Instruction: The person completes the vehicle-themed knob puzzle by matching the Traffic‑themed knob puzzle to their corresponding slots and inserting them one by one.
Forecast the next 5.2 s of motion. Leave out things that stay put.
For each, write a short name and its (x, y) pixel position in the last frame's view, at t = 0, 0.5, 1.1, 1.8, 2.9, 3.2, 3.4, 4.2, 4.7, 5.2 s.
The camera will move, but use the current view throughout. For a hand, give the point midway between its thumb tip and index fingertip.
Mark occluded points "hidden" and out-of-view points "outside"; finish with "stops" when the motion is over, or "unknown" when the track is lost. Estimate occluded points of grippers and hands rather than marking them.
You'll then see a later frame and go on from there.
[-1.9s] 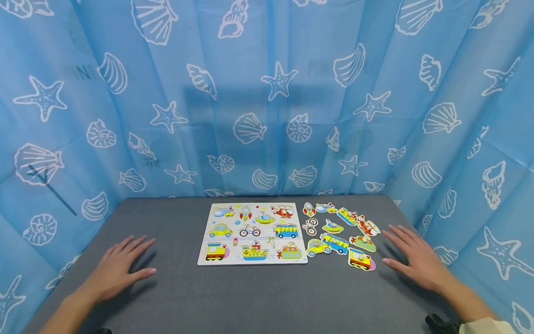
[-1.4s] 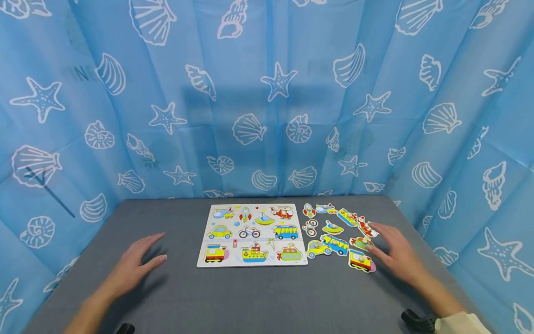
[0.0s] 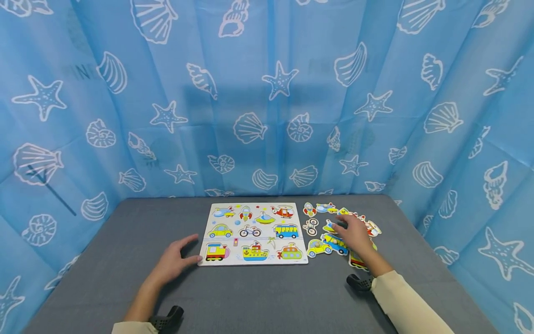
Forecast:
yellow and blue boat puzzle piece: (332, 227) (332, 227) (332, 227) (331, 225) (302, 218) (292, 219) (286, 219) (270, 221) (268, 220) (265, 219)
left hand: (205, 246) (210, 256) stops
right hand: (340, 222) (340, 225) (339, 226) (339, 222) (308, 216) (299, 216) (293, 216) (278, 219) (276, 218) (273, 218)

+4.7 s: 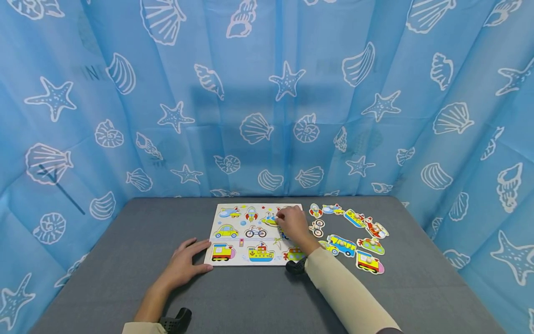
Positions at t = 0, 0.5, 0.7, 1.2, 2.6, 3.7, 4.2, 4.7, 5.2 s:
right hand: (282, 219) (278, 219) (278, 218) (277, 218) (291, 219) (323, 241) (329, 247) stops

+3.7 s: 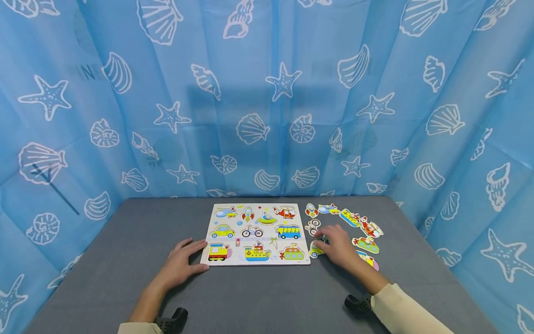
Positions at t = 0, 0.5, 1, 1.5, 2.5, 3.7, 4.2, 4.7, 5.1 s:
yellow car puzzle piece: (319, 248) (319, 248) (320, 249) (320, 249) (301, 247) (256, 244) (242, 240) (233, 235) (228, 233)
right hand: (319, 240) (325, 246) (324, 247) (324, 246) (307, 244) (263, 240) (249, 236) (239, 231) (235, 230)

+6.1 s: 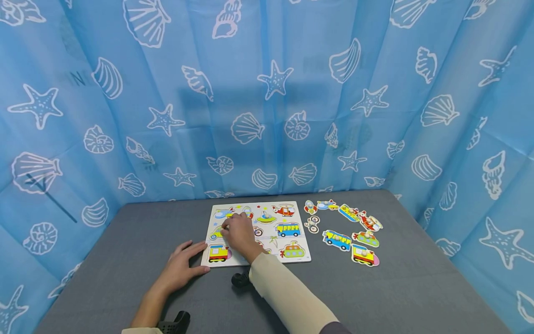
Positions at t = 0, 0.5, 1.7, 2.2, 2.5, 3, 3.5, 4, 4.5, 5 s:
blue and yellow bus puzzle piece: (336, 240) (336, 240) (336, 240) (336, 240) (336, 240) (336, 240) (336, 240) (335, 240) (331, 236) (316, 231)
right hand: (227, 230) (227, 229) (249, 230) (274, 232) (291, 233) (322, 234) (338, 236) (342, 239) (337, 234) (321, 229)

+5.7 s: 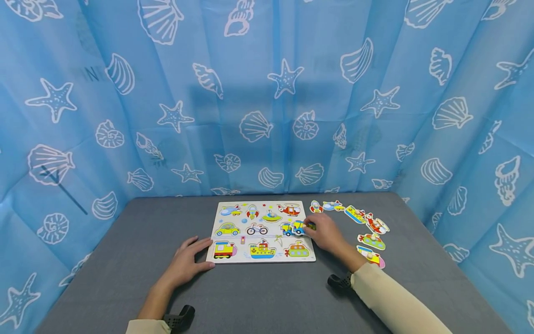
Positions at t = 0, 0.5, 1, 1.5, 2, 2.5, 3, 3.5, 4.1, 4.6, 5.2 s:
blue and yellow bus puzzle piece: (305, 229) (298, 229) stops
right hand: (308, 228) (300, 228) (297, 228) (298, 226) (309, 218) (318, 221) (320, 224) (321, 224) (321, 224) (320, 224) (313, 224)

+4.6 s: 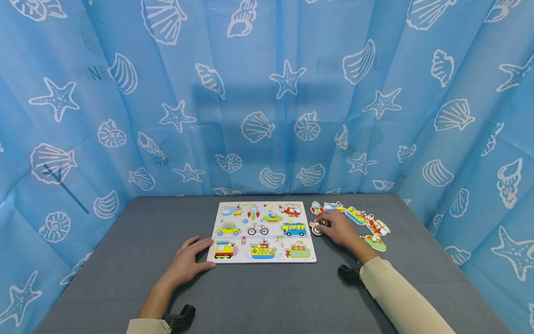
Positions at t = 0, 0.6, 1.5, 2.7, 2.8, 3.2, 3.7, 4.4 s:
bicycle puzzle piece: (317, 226) (309, 226) (288, 228) (259, 229) stops
right hand: (321, 225) (314, 225) (291, 228) (264, 228) stops

